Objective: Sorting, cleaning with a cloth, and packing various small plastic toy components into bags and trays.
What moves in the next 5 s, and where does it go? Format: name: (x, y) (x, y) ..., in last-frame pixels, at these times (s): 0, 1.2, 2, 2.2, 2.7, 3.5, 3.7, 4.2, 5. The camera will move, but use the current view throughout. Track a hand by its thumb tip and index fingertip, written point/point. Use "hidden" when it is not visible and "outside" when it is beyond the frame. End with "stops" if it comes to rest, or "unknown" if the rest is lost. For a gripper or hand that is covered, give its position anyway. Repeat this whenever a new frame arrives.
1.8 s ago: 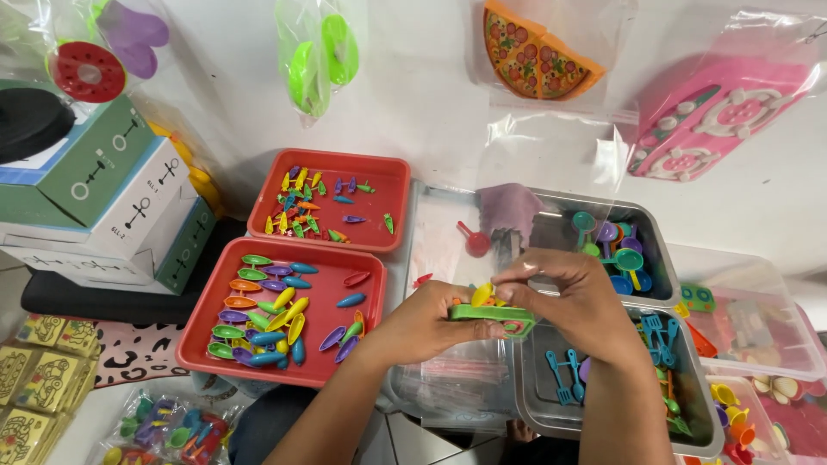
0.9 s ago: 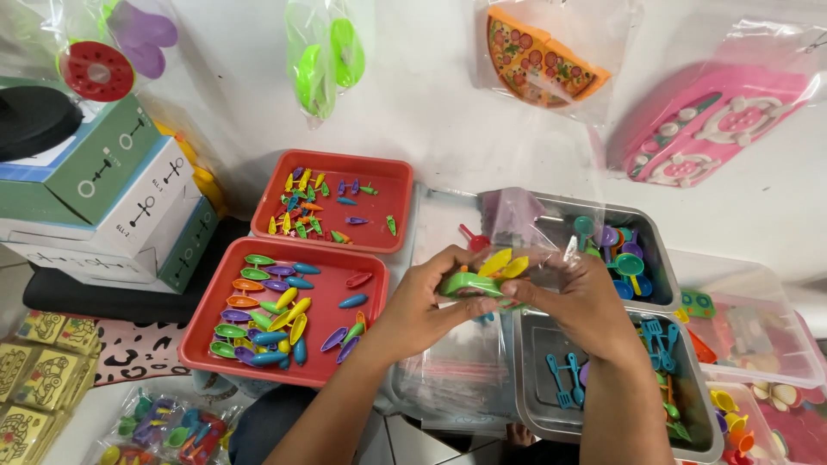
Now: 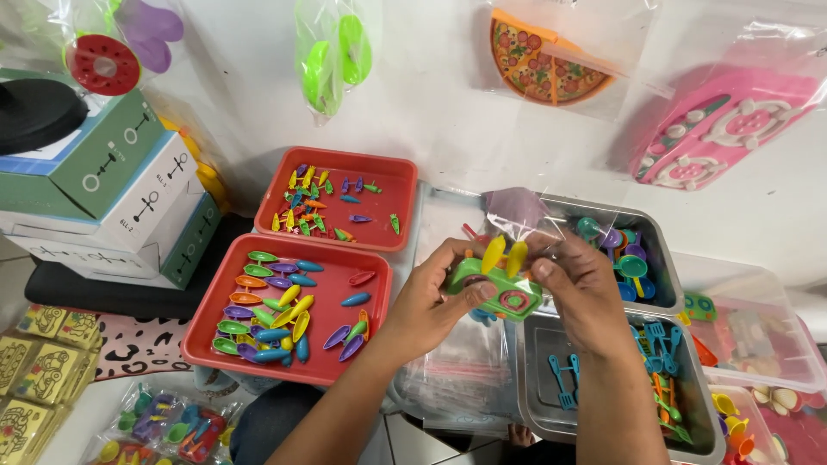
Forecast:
clear plastic bag with green toy stove: (519, 239) (531, 254) (535, 264) (532, 266) (515, 258) (472, 290) (466, 279) (448, 283) (443, 282)
small red toy piece: (427, 283) (427, 283) (427, 283) (427, 283) (427, 283) (427, 283) (436, 286) (460, 295) (500, 310)
left hand: (493, 287)/(491, 259) (521, 336)/(519, 292) (512, 319)/(517, 296) (514, 320)/(520, 295) (489, 283)/(503, 272) (454, 259)/(464, 244) (458, 272)/(458, 243) (458, 269)/(459, 253) (455, 263)/(456, 252)
right hand: (538, 263)/(528, 252) (532, 270)/(531, 257) (544, 258)/(548, 251) (544, 256)/(543, 254) (525, 271)/(526, 255) (481, 324)/(467, 326) (513, 330)/(487, 301) (463, 264)/(453, 258) (542, 274)/(531, 290)

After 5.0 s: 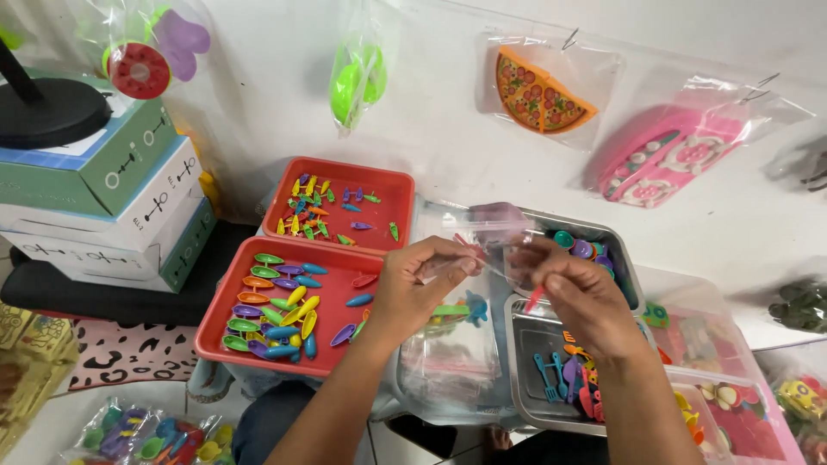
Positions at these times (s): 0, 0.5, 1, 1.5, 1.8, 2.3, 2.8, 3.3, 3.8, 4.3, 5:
clear plastic bag with green toy stove: (465, 282) (460, 295) (467, 290) (468, 289) (466, 290) (501, 289) (516, 287) (552, 268) (547, 260) (527, 263) (523, 258)
small red toy piece: (534, 298) (528, 266) (511, 255) (489, 263) (489, 260) (538, 271) (540, 292) (575, 284) (540, 285) (538, 291) (530, 281)
left hand: (477, 265)/(477, 256) (479, 281)/(481, 268) (483, 287)/(483, 274) (485, 287)/(481, 271) (483, 277)/(483, 266) (500, 318)/(499, 273) (502, 307)/(507, 299) (514, 320)/(517, 304) (506, 306)/(507, 289) (506, 314)/(504, 286) (495, 322)/(497, 286)
right hand: (550, 276)/(540, 289) (563, 260)/(558, 246) (545, 258)/(544, 244) (522, 265)/(520, 255) (522, 253)/(519, 229) (521, 288)/(530, 271) (530, 286)/(528, 270) (559, 281)/(561, 271) (533, 297)/(528, 286) (531, 278)/(525, 282) (529, 280)/(527, 284)

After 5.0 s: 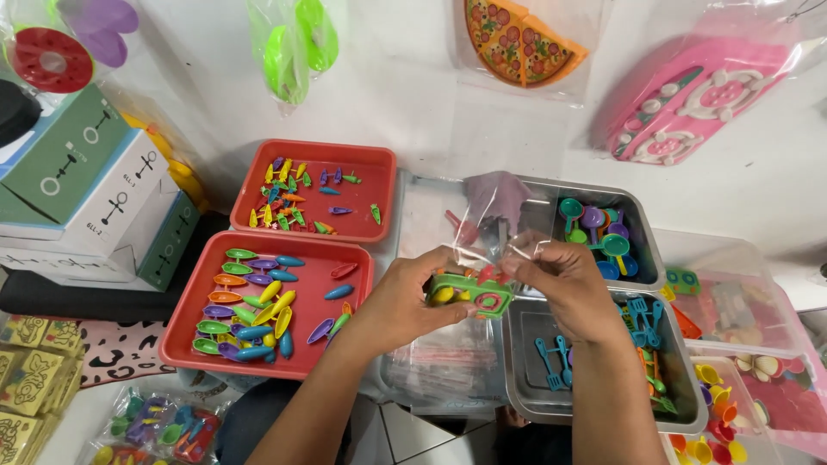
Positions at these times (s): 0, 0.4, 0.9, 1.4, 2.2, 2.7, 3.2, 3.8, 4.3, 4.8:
clear plastic bag with green toy stove: (498, 239) (484, 244) (482, 248) (482, 245) (435, 279) (412, 284) (413, 294) (402, 294) (404, 292) (453, 272)
blue toy pot: (464, 292) (464, 292) (464, 292) (464, 292) (464, 292) (477, 272) (471, 230) (432, 249) (413, 262) (469, 229)
left hand: (465, 315)/(468, 273) (461, 308)/(466, 273) (466, 306)/(468, 269) (471, 323)/(474, 263) (440, 250)/(454, 237) (421, 248)/(435, 243) (434, 270)/(441, 242) (434, 273)/(438, 238) (433, 281)/(440, 244) (446, 317)/(450, 244)
right hand: (507, 263)/(504, 268) (507, 251)/(501, 260) (507, 258)/(504, 245) (520, 252)/(509, 243) (471, 268)/(477, 260) (490, 274)/(490, 265) (496, 250)/(505, 226) (459, 264)/(461, 242) (448, 265)/(436, 232) (489, 254)/(498, 243)

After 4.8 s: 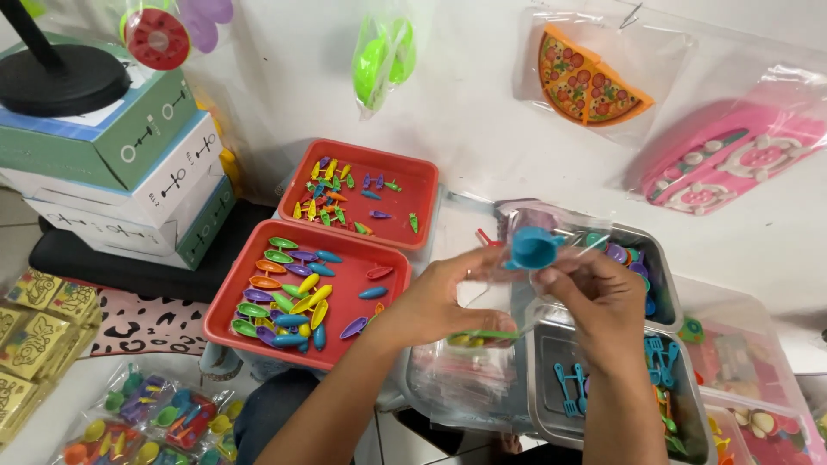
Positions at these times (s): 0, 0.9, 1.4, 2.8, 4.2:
clear plastic bag with green toy stove: (510, 287) (555, 307) (565, 307) (544, 268) (528, 228)
blue toy pot: (532, 249) (540, 296) (553, 296) (515, 291) (488, 277)
left hand: (509, 327)/(516, 260) (540, 324)/(543, 319) (529, 335)/(537, 323) (528, 319)/(527, 294) (513, 307)/(507, 283)
right hand: (542, 275)/(552, 266) (581, 295)/(590, 253) (606, 283)/(605, 253) (544, 303)/(546, 287) (498, 239)/(494, 229)

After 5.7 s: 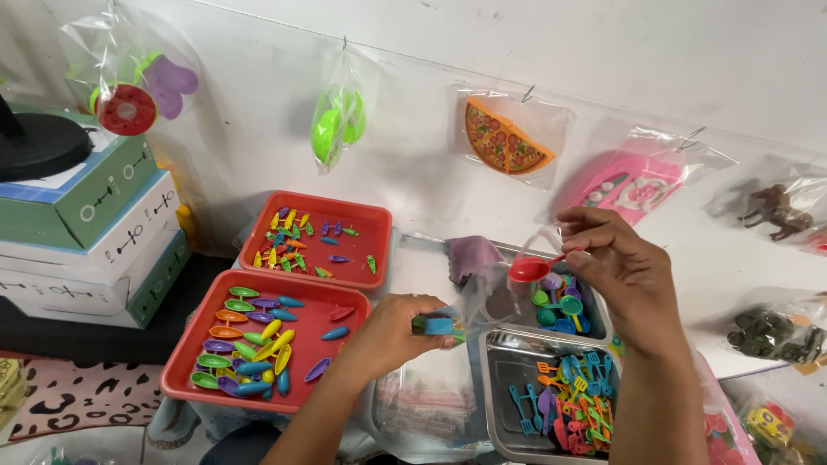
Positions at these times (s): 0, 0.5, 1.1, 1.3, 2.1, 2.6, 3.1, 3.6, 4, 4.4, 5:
clear plastic bag with green toy stove: (476, 297) (477, 298) (481, 290) (479, 295) (473, 313) (476, 313) (459, 319) (457, 315) (452, 313) (470, 316) (489, 320)
blue toy pot: (438, 325) (437, 331) (437, 321) (439, 323) (445, 328) (449, 323) (444, 328) (444, 321) (436, 317) (453, 321) (466, 322)
red toy pan: (529, 269) (527, 267) (517, 276) (503, 289) (478, 320) (481, 334) (474, 328) (472, 322) (465, 318) (486, 322) (501, 325)
left hand: (446, 345)/(446, 318) (444, 345)/(449, 321) (447, 343)/(445, 325) (446, 345)/(452, 326) (459, 351)/(459, 333) (470, 344)/(466, 326) (459, 301)/(469, 300) (441, 302)/(441, 298) (440, 295)/(435, 293) (455, 300)/(422, 275) (480, 348)/(467, 296)
right hand: (572, 263)/(573, 251) (561, 254)/(557, 246) (550, 262)/(542, 252) (541, 257)/(527, 243) (486, 298)/(486, 290) (491, 315)/(491, 296) (486, 317)/(479, 309) (487, 309)/(487, 305) (482, 310)/(489, 304) (493, 307)/(503, 305) (519, 302)/(527, 301)

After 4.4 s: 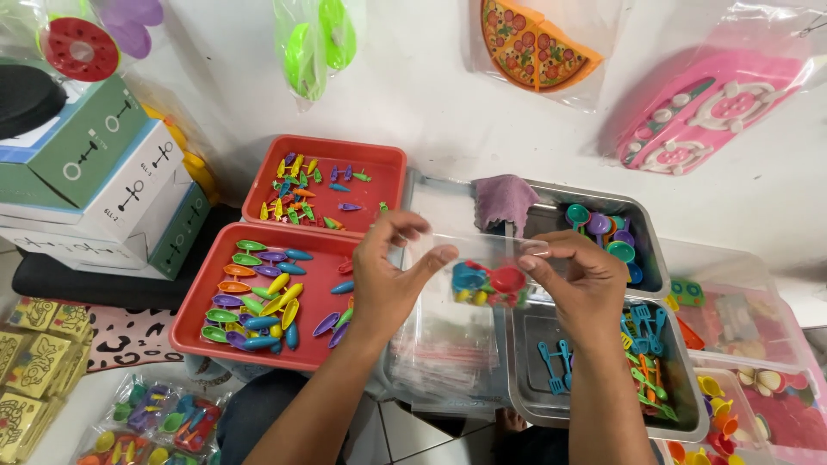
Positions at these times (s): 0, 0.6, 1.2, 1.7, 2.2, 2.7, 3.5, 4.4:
clear plastic bag with green toy stove: (488, 271) (510, 277) (487, 247) (477, 233) (473, 253) (451, 295) (495, 236) outside
blue toy pot: (468, 276) (481, 279) (453, 252) (442, 245) (445, 271) (423, 321) (468, 250) outside
red toy pan: (507, 279) (524, 284) (495, 250) (480, 233) (476, 253) (443, 295) (509, 229) outside
left hand: (463, 255)/(425, 226) (497, 311)/(483, 248) (473, 275)/(458, 246) (477, 290)/(459, 240) (416, 229)/(417, 217) (430, 243)/(432, 237) (474, 306)/(447, 215) outside
right hand: (517, 260)/(530, 258) (550, 254)/(560, 253) (529, 323)/(529, 218) (502, 285)/(519, 255) (502, 292)/(507, 272) (490, 322)/(478, 301) (523, 282)/(530, 256) (416, 294)/(406, 257)

